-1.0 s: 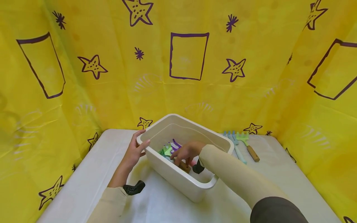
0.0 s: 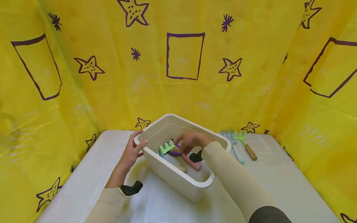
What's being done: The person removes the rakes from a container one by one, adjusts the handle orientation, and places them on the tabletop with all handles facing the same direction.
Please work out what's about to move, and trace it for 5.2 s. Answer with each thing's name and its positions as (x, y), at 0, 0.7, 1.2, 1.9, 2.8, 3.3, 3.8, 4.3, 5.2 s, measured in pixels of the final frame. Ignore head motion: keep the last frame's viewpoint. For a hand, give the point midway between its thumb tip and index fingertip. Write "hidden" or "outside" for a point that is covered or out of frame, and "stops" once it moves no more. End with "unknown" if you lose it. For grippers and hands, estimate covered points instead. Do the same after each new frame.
light green rake with wooden handle: (177, 146) (177, 149) (179, 146) (191, 140) (219, 123) (237, 126) (260, 135) (262, 145) (261, 150)
right hand: (174, 150) (176, 152) (188, 140) (202, 131) (235, 116) (256, 121) (271, 132) (272, 143) (270, 160)

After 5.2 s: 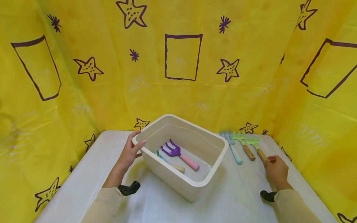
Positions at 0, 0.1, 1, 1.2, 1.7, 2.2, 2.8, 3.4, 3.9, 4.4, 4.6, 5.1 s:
right hand: (268, 160) (267, 160) (265, 161) (266, 162) (268, 161) (268, 150) (259, 131) (243, 110) (222, 102) (200, 101) (194, 102) (175, 112)

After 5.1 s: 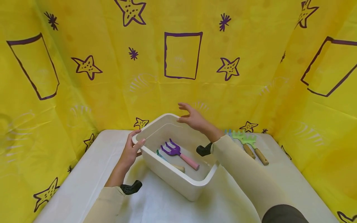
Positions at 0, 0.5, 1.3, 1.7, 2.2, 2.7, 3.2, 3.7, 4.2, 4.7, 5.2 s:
purple rake with pink handle: (181, 155) (181, 155) (181, 155) (181, 155) (177, 160) (172, 152) (175, 149) (173, 151) (173, 146) (177, 139) (187, 132)
right hand: (175, 111) (166, 125) (170, 150) (171, 160) (167, 166) (164, 155) (169, 151) (168, 154) (169, 149) (175, 143) (190, 138)

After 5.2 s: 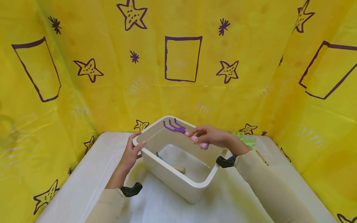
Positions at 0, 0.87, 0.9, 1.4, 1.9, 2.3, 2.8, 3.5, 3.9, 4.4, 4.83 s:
purple rake with pink handle: (187, 133) (214, 124) (215, 124) (234, 123) (248, 133) (254, 141) (264, 150) (273, 158) stops
right hand: (190, 139) (217, 133) (218, 132) (235, 131) (248, 141) (254, 147) (263, 156) (276, 165) (280, 168) stops

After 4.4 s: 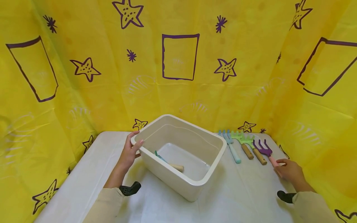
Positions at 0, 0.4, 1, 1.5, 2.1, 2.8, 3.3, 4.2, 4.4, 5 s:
purple rake with pink handle: (271, 157) (270, 157) (264, 155) stops
right hand: (276, 166) (276, 166) (277, 161) (272, 147) (258, 126) (217, 106) (188, 110) (162, 141) (158, 146) (165, 165)

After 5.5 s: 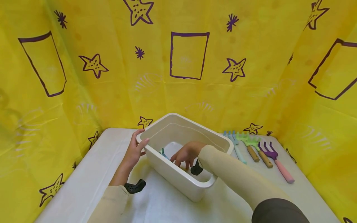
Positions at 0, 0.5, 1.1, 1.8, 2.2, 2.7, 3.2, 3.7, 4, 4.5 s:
dark green rake with pale wooden handle: (175, 162) (178, 150) (178, 143) (177, 140) (183, 136) (198, 131) (210, 118) (234, 116) (240, 130) (241, 155)
right hand: (170, 170) (168, 159) (173, 144) (176, 134) (185, 129) (206, 123) (227, 111) (248, 112) (250, 124) (248, 144)

